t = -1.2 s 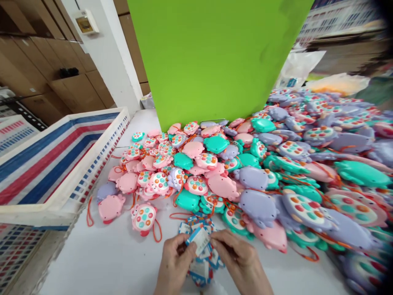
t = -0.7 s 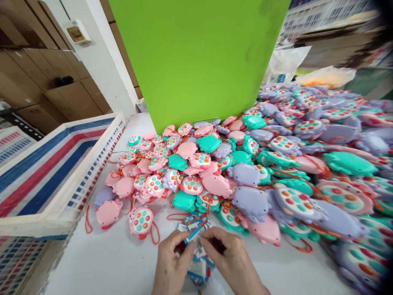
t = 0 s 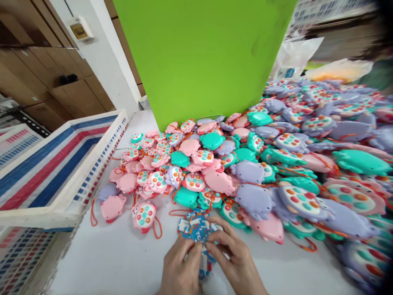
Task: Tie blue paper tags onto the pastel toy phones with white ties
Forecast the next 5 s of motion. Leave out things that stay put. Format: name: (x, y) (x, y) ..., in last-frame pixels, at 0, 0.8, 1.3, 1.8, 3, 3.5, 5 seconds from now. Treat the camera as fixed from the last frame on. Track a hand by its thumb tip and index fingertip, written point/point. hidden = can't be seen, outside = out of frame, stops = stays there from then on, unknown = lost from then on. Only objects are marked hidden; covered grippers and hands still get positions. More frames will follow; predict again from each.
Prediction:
pink toy phone: (155, 182) (155, 182) (155, 182) (155, 182) (150, 181) (150, 181) (158, 210)
blue paper tag: (200, 232) (197, 252) (195, 268) hidden hidden hidden (136, 203)
thin white tie: (204, 242) (204, 264) (196, 259) hidden hidden hidden hidden
left hand: (196, 254)/(207, 247) (206, 277)/(213, 286) (184, 258)/(188, 266) (156, 196)/(157, 197) (147, 192)/(151, 194) (146, 191)/(151, 193) (129, 215)/(133, 221)

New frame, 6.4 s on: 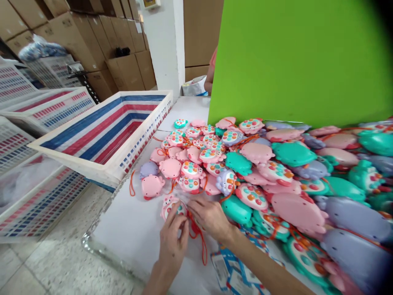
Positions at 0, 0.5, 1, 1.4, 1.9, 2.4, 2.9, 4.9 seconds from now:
pink toy phone: (196, 220) (198, 219) (194, 225) (195, 224) (206, 233) (211, 239) (210, 252) hidden
thin white tie: hidden hidden hidden hidden (189, 207) (205, 222) (211, 228) hidden
left hand: (184, 222)/(188, 222) (184, 230)/(191, 227) (183, 228)/(188, 228) (184, 227)/(187, 229) (185, 212)/(186, 221) (208, 225)/(210, 230) (214, 231)/(212, 241) unknown
right hand: (191, 208)/(187, 208) (196, 210)/(190, 208) (189, 213)/(184, 218) (189, 209)/(185, 213) (195, 199)/(194, 208) (209, 219)/(204, 222) (213, 227)/(208, 237) outside

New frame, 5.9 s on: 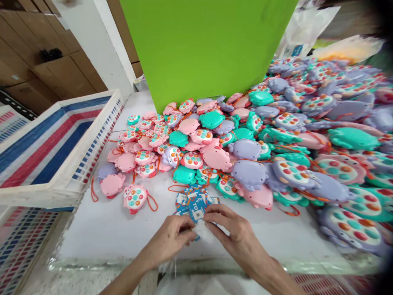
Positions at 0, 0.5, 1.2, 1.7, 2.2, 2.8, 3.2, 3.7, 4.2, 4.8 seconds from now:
blue paper tag: (197, 210) (197, 210) (197, 210) (197, 210) (198, 212) (191, 203) (190, 204) (192, 214) (193, 226) (192, 229)
thin white tie: (201, 222) (210, 226) (221, 230) (218, 215) (204, 211) (199, 203) (197, 203) (195, 209) (194, 213) (192, 213)
left hand: (195, 235)/(199, 239) (206, 257)/(211, 250) (231, 249)/(239, 263) (199, 221)/(192, 200) (199, 220)/(192, 196) (195, 206)/(196, 208) (193, 206)/(194, 209) (190, 215)/(197, 212) (192, 214)/(196, 223) (188, 208)/(192, 219)

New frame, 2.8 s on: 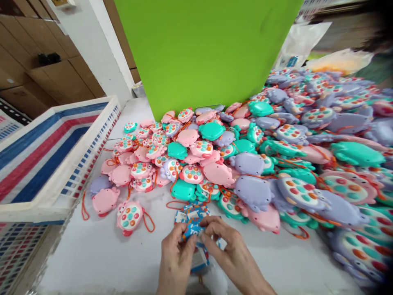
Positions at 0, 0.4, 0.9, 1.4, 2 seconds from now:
blue paper tag: (193, 229) (192, 230) (194, 243) (196, 259) (194, 262)
thin white tie: (201, 231) (200, 232) (198, 238) (196, 244) (194, 243)
left hand: (197, 235)/(198, 235) (196, 236)/(196, 237) (192, 247)/(199, 240) (194, 245)/(198, 257) (190, 238)/(195, 251)
right hand: (204, 234)/(209, 248) (201, 233)/(209, 249) (202, 238)/(209, 253) (200, 252)/(199, 254) (202, 253)/(191, 243)

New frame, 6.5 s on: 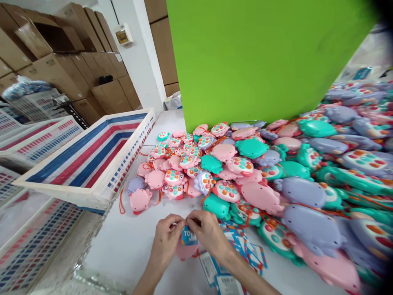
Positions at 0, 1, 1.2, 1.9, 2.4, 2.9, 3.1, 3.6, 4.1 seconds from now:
pink toy phone: (187, 245) (191, 233) (194, 235) (196, 232) (201, 229) (195, 217) (196, 217) stops
blue paper tag: (189, 237) (202, 229) (201, 230) (201, 228) (204, 236) (205, 236) stops
thin white tie: (185, 222) (194, 218) (198, 222) (200, 216) (204, 218) stops
left hand: (186, 220)/(189, 226) (170, 212)/(169, 219) (173, 208)/(172, 217) (198, 224)/(199, 222) (200, 223)/(208, 220) (199, 225)/(208, 219) (200, 226)/(209, 222) (202, 221)/(209, 222) (200, 221)/(205, 225)
right hand: (190, 220)/(185, 228) (211, 221)/(210, 231) (213, 223)/(209, 226) (204, 212)/(202, 209) (205, 215)/(205, 213) (205, 219)/(202, 219) (206, 215)/(204, 220) (209, 213)/(205, 219) (205, 219)/(200, 220)

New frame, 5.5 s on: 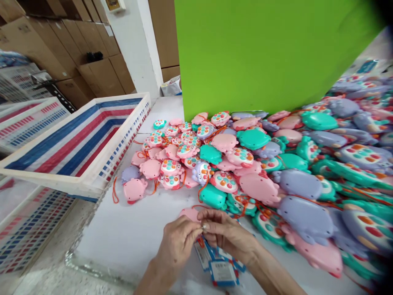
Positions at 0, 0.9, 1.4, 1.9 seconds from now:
pink toy phone: (191, 219) (197, 226) hidden hidden
right hand: (203, 226)/(200, 219) (199, 230)/(198, 225) (265, 287)/(256, 285) outside

